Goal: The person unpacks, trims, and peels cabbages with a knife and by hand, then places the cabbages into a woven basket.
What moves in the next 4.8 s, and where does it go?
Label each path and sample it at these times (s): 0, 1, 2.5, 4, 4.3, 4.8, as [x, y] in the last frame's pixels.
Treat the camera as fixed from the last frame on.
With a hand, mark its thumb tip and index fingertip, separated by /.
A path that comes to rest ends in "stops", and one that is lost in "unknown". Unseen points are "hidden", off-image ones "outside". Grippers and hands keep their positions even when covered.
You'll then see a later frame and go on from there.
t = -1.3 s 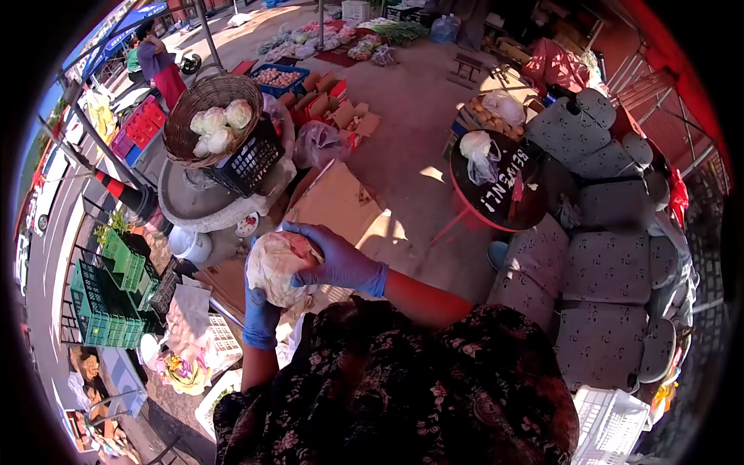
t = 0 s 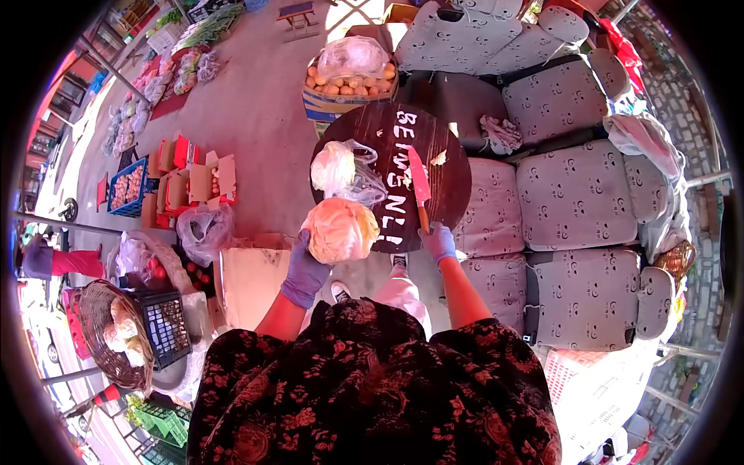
pale cabbage head: [341, 230] [383, 176] [377, 183] [338, 257] [280, 399] outside
cabbage stem and leaf trimmings: hidden hidden [404, 168] [339, 207] [272, 315] [294, 456]
left hand: [300, 228]/[324, 214] [364, 171]/[368, 172] [367, 180]/[362, 174] [324, 274]/[321, 256] [279, 425]/[272, 390] outside
right hand: [419, 230]/[432, 226] [430, 205]/[436, 204] [441, 195]/[445, 187] [341, 209]/[334, 212] [269, 332]/[265, 343] outside

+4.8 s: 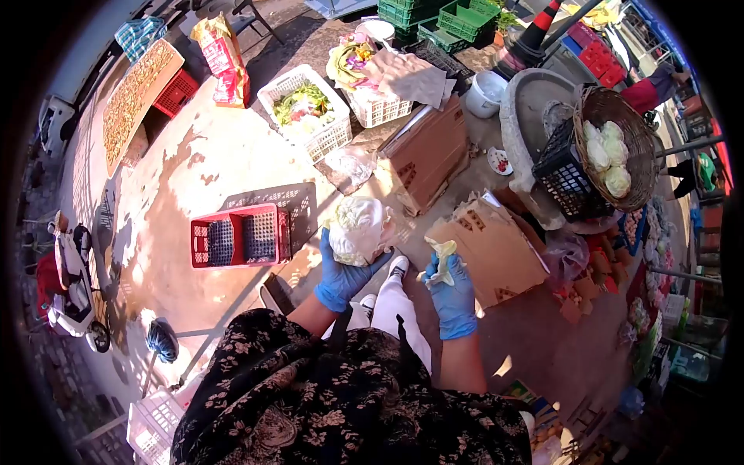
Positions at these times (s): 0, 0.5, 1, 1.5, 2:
pale cabbage head: [359, 229] [285, 161] [279, 114] [474, 144] [583, 190]
cabbage stem and leaf trimmings: [442, 260] [352, 148] hidden hidden hidden
left hand: [323, 225]/[364, 213] [256, 166]/[284, 154] [255, 112]/[280, 111] [467, 130]/[469, 138] [583, 181]/[578, 166]
right hand: [458, 258]/[442, 254] [340, 134]/[342, 136] [307, 93]/[317, 97] [478, 153]/[490, 150] [590, 209]/[579, 199]

